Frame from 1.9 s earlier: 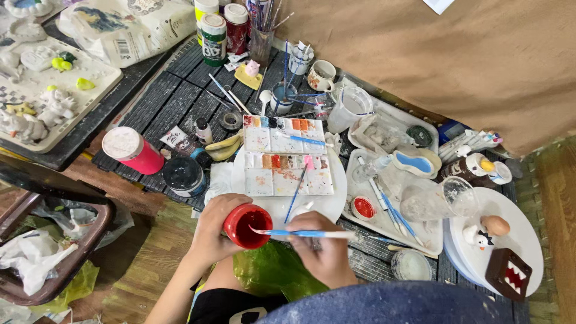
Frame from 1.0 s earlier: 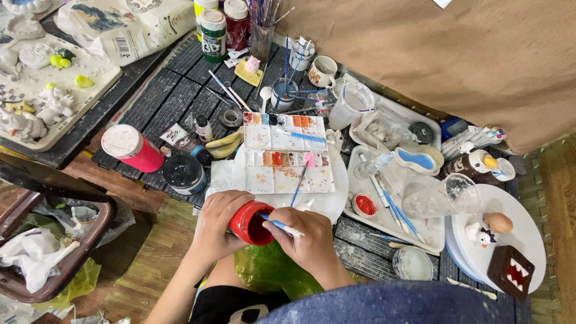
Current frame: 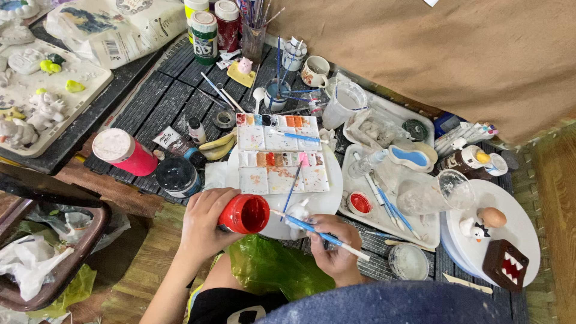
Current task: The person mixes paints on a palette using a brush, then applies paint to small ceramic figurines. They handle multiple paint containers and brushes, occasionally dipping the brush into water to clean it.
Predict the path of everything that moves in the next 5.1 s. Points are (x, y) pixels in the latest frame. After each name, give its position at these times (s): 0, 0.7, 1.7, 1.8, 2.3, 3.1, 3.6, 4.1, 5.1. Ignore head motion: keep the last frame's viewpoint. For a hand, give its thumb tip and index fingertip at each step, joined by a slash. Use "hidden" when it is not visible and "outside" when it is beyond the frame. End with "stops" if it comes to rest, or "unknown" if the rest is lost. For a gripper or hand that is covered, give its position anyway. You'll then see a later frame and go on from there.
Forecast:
red paint jar: (244, 214) (243, 217) (244, 218) (244, 218) (237, 216) (204, 79) (183, 94) (207, 103) (183, 97)
blue and white paintbrush: (320, 234) (328, 183) (326, 191) (327, 192) (324, 193) (359, 204) (356, 198) (336, 179) (153, 69)
white jar lid with red inside: (359, 203) (359, 203) (359, 203) (359, 203) (359, 203) (359, 203) (359, 203) (359, 203) (232, 80)
left hand: (248, 229)/(236, 191) (245, 235)/(235, 196) (245, 236)/(236, 196) (245, 236)/(235, 197) (241, 231)/(227, 194) (217, 95)/(191, 70) (195, 109)/(157, 74) (334, 159)/(342, 164) (183, 118)/(160, 84)
right hand: (313, 232)/(321, 227) (324, 186)/(328, 180) (322, 191)/(325, 187) (323, 192)/(327, 187) (320, 195)/(324, 190) (362, 203)/(361, 202) (365, 205)/(362, 198) (332, 181)/(344, 180) (231, 94)/(241, 72)

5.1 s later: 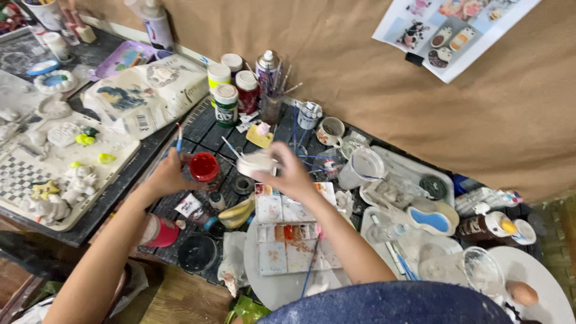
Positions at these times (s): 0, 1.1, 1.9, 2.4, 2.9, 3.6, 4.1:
red paint jar: (206, 171) (259, 160) (249, 167) (219, 152) (198, 162) stops
blue and white paintbrush: (179, 142) (252, 131) (244, 139) (192, 123) (179, 126) (255, 278) (257, 268)
thin blue paintbrush: (311, 264) (311, 264) (311, 264) (311, 264) (307, 276) (368, 243) (368, 249)
white jar lid with red inside: (256, 164) (272, 153) (261, 163) (217, 142) (194, 150) (190, 154) (190, 154)
left hand: (205, 187)/(184, 155) (263, 184)/(246, 147) (251, 191)/(233, 155) (234, 161)/(199, 134) (207, 167)/(177, 144) (275, 280)/(264, 273) (277, 276)/(264, 270)
right hand: (254, 176)/(264, 152) (269, 155)/(267, 145) (257, 173)/(264, 152) (297, 214)/(300, 209) (318, 268)/(312, 264) (360, 243)/(363, 240) (361, 246)/(359, 242)

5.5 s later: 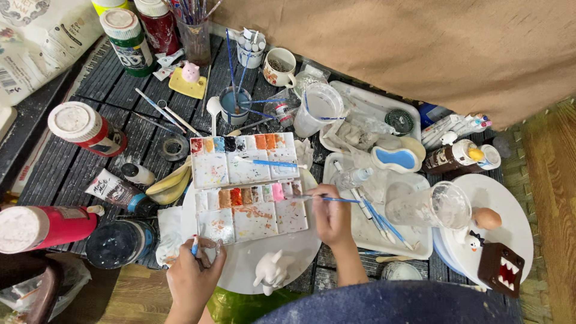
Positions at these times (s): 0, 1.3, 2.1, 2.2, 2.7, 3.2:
thin blue paintbrush: (326, 198) (312, 200) (331, 194) (333, 196) (314, 218) (311, 209)
right hand: (315, 195)/(312, 193) (304, 197)/(303, 190) (324, 189)/(319, 189) (323, 192)/(320, 191) (307, 210)/(305, 205) (303, 202)/(302, 199)

